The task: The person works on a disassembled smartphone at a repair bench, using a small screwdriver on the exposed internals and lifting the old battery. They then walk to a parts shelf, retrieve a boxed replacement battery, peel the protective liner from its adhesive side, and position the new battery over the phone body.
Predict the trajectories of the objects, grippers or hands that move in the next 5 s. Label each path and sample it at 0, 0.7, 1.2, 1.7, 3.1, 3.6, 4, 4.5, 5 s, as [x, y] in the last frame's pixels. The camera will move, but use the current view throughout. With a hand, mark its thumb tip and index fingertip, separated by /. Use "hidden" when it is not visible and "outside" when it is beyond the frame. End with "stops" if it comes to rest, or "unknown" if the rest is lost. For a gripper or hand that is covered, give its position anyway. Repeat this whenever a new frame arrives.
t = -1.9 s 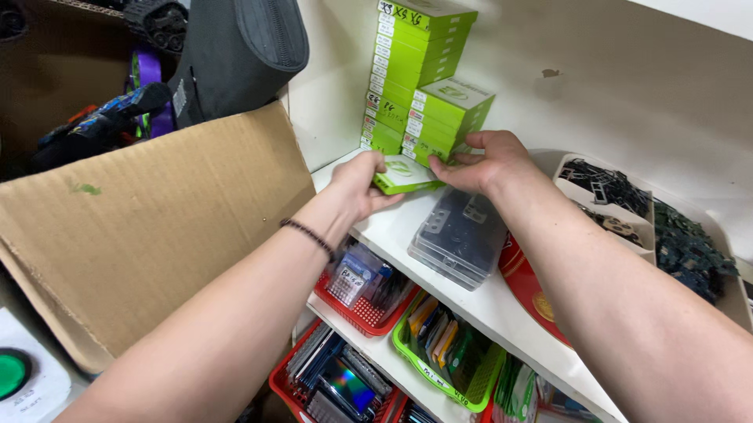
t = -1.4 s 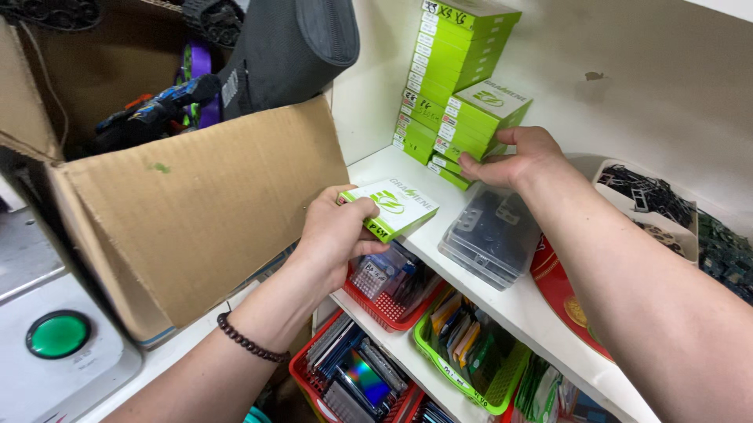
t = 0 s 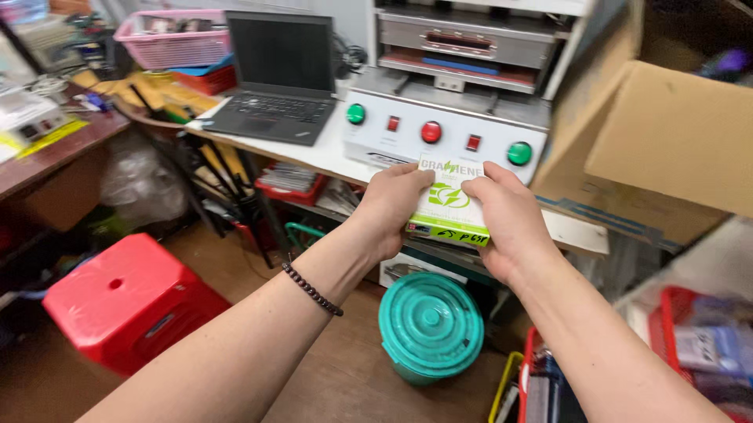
green and white battery box: [451, 200] [128, 219] outside outside outside outside outside outside outside
left hand: [427, 175]/[436, 175] [92, 207]/[112, 198] outside outside outside outside outside outside outside
right hand: [469, 182]/[476, 163] [109, 188]/[132, 158] outside outside outside outside outside outside outside

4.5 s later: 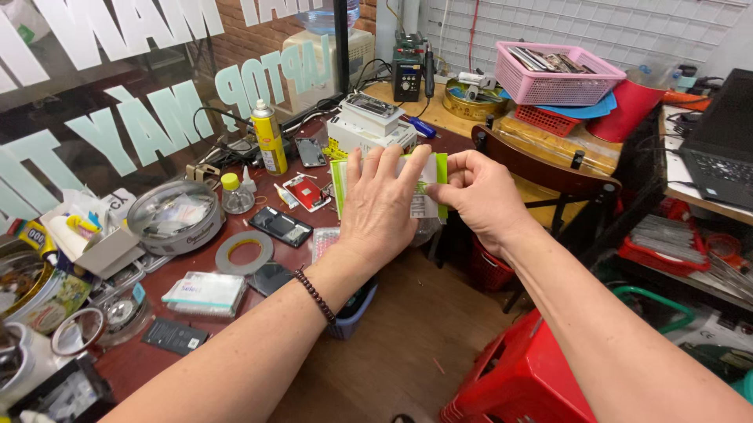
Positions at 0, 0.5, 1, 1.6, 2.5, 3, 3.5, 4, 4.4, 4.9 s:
green and white battery box: [386, 188] [419, 122] [412, 93] [390, 63] [370, 31] [382, 58] [403, 101] [417, 98] stops
black phone battery: hidden hidden hidden hidden [402, 69] [413, 62] [427, 90] [401, 94] [371, 91] [364, 89]
blue adhesive liner: hidden hidden hidden hidden hidden [414, 67] [426, 93] [401, 96] hidden hidden
left hand: [408, 209]/[422, 145] [431, 152]/[420, 107] [425, 126]/[417, 94] [389, 51]/[379, 51] [353, 51]/[358, 51] [372, 74]/[378, 76] [389, 113]/[382, 115] [391, 91]/[406, 92] [368, 87]/[369, 86] [358, 86]/[357, 88]
right hand: [423, 190]/[431, 170] [442, 110]/[430, 116] [429, 88]/[420, 96] [397, 81]/[386, 87] [409, 64]/[401, 63] [406, 51]/[399, 39] [424, 74]/[419, 75] [403, 72]/[390, 74] [379, 70]/[370, 80] [366, 79]/[359, 84]

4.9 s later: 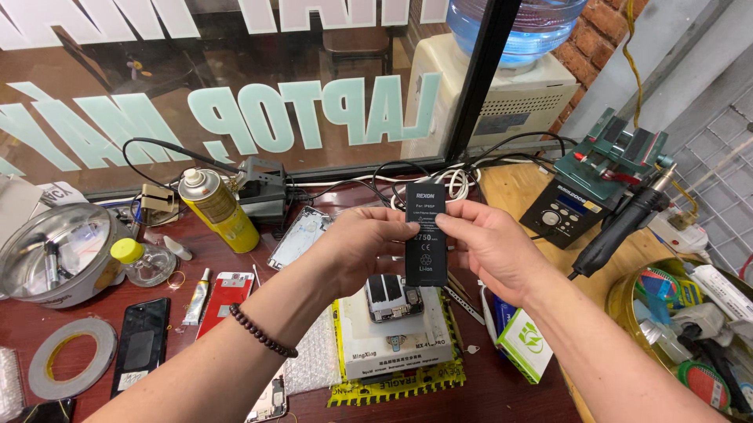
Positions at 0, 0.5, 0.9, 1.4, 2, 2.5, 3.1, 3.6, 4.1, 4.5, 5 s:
black phone battery: [426, 235] [409, 228] [384, 218] [396, 235] [391, 228] [392, 230] [366, 196] [370, 195] [376, 192] [381, 194] [388, 191]
blue adhesive liner: hidden hidden [385, 224] [396, 239] [391, 233] [392, 236] [367, 200] [372, 199] [377, 195] [383, 198] [390, 196]
left hand: [416, 224]/[412, 226] [397, 219]/[396, 222] [359, 176]/[409, 194] [383, 185]/[425, 208] [378, 183]/[407, 206] [377, 186]/[411, 202] [340, 170]/[383, 170] [345, 163]/[390, 171] [351, 171]/[380, 181] [359, 167]/[395, 181] [368, 165]/[398, 177]
right hand: [442, 219]/[426, 216] [412, 231]/[406, 229] [417, 197]/[411, 190] [416, 189]/[411, 178] [404, 201]/[404, 201] [407, 197]/[405, 192] [387, 258]/[390, 217] [392, 245]/[384, 220] [392, 228]/[392, 217] [392, 228]/[392, 226] [393, 226]/[402, 224]

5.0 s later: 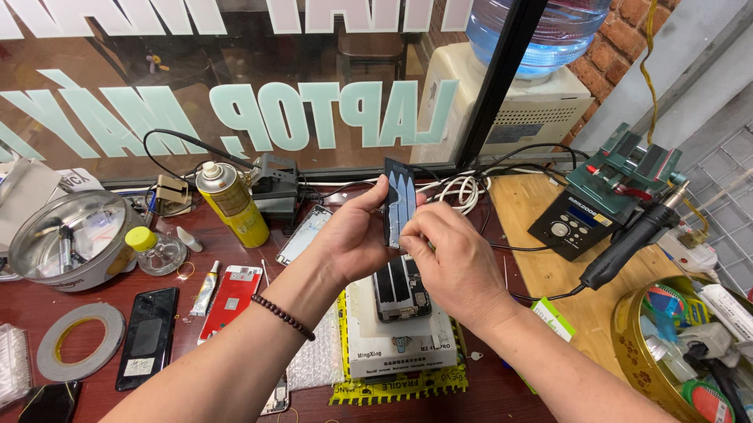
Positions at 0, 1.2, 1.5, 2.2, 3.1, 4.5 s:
black phone battery: [400, 203] [397, 207] [406, 215] [408, 208] [422, 210] [421, 216]
blue adhesive liner: [401, 208] [397, 210] [406, 221] [409, 210] [420, 217] [421, 223]
left hand: [380, 176]/[410, 189] [376, 177]/[407, 190] [393, 182]/[418, 201] [392, 179]/[418, 196] [410, 177]/[431, 192] [412, 176]/[436, 194]
right hand: [404, 239]/[413, 237] [409, 241]/[410, 237] [416, 238]/[421, 241] [416, 241]/[416, 226] [425, 216]/[432, 216] [426, 201]/[432, 203]

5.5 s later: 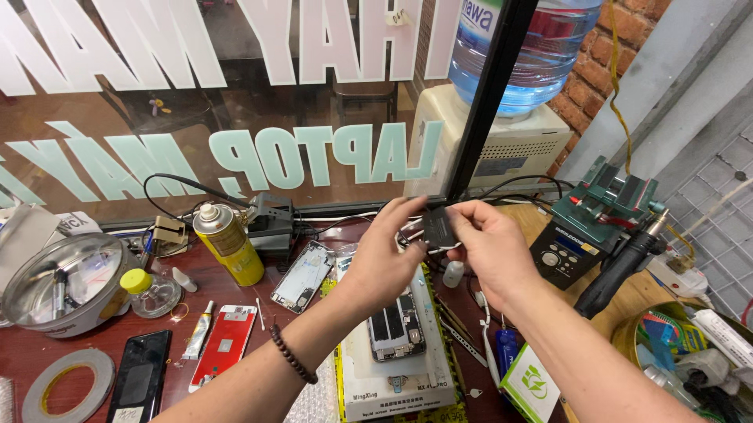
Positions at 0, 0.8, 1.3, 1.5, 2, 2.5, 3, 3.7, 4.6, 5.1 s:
black phone battery: [437, 229] [403, 241] [413, 245] [410, 243] [413, 242] [422, 254] [416, 245] [422, 240] [423, 242] [419, 251]
blue adhesive liner: hidden [401, 226] [418, 219] [416, 216] [419, 218] [431, 234] [422, 227] [430, 214] [432, 216] [435, 227]
left hand: [425, 237]/[422, 195] [380, 201]/[424, 226] [406, 200]/[440, 234] [403, 197]/[437, 228] [408, 194]/[435, 232] [415, 207]/[442, 245] [403, 203]/[440, 236] [415, 195]/[443, 228] [411, 202]/[437, 233] [420, 207]/[442, 239]
right hand: [449, 215]/[442, 216] [403, 254]/[415, 252] [409, 249]/[425, 250] [404, 241]/[420, 245] [407, 233]/[423, 243] [430, 208]/[437, 214] [411, 247]/[418, 213] [428, 203]/[433, 202] [430, 236]/[431, 189] [448, 219]/[448, 214]

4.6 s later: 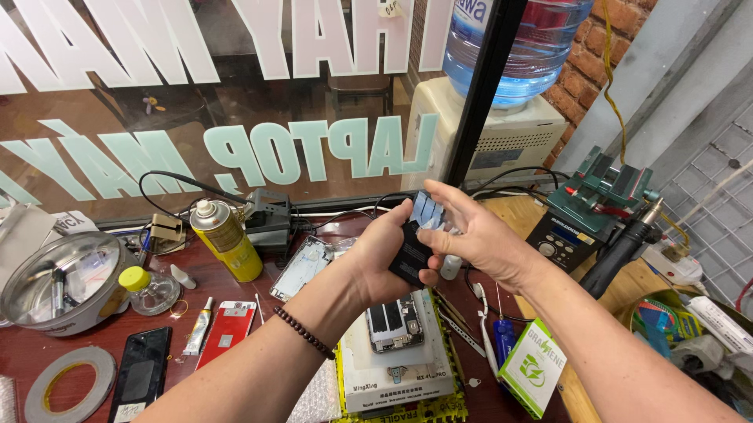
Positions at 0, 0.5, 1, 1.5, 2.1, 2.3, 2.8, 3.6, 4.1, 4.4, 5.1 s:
black phone battery: [418, 241] [415, 249] [419, 250] [415, 252] [418, 244] [420, 242] [419, 248] [435, 246] [425, 249] [437, 227] [436, 226]
blue adhesive liner: [427, 214] [430, 225] [430, 223] [431, 223] [434, 218] [435, 214] [439, 219] [450, 214] [444, 215] stops
left hand: [406, 200]/[433, 231] [415, 205]/[438, 237] [418, 212]/[433, 242] [424, 212]/[428, 239] [427, 228]/[439, 240] [426, 224]/[439, 237] [423, 228]/[439, 238] [445, 241]/[453, 248] [428, 225]/[450, 238] [436, 235]/[434, 241] [442, 225]/[448, 239]
right hand: [424, 235]/[425, 187] [443, 217]/[443, 211] [415, 245]/[431, 195] [431, 231]/[435, 229] [430, 232]/[432, 230] [437, 220]/[434, 223] [433, 225]/[430, 210] [455, 198]/[456, 209] [434, 222]/[428, 221] [431, 229]/[439, 236] [445, 215]/[444, 217]

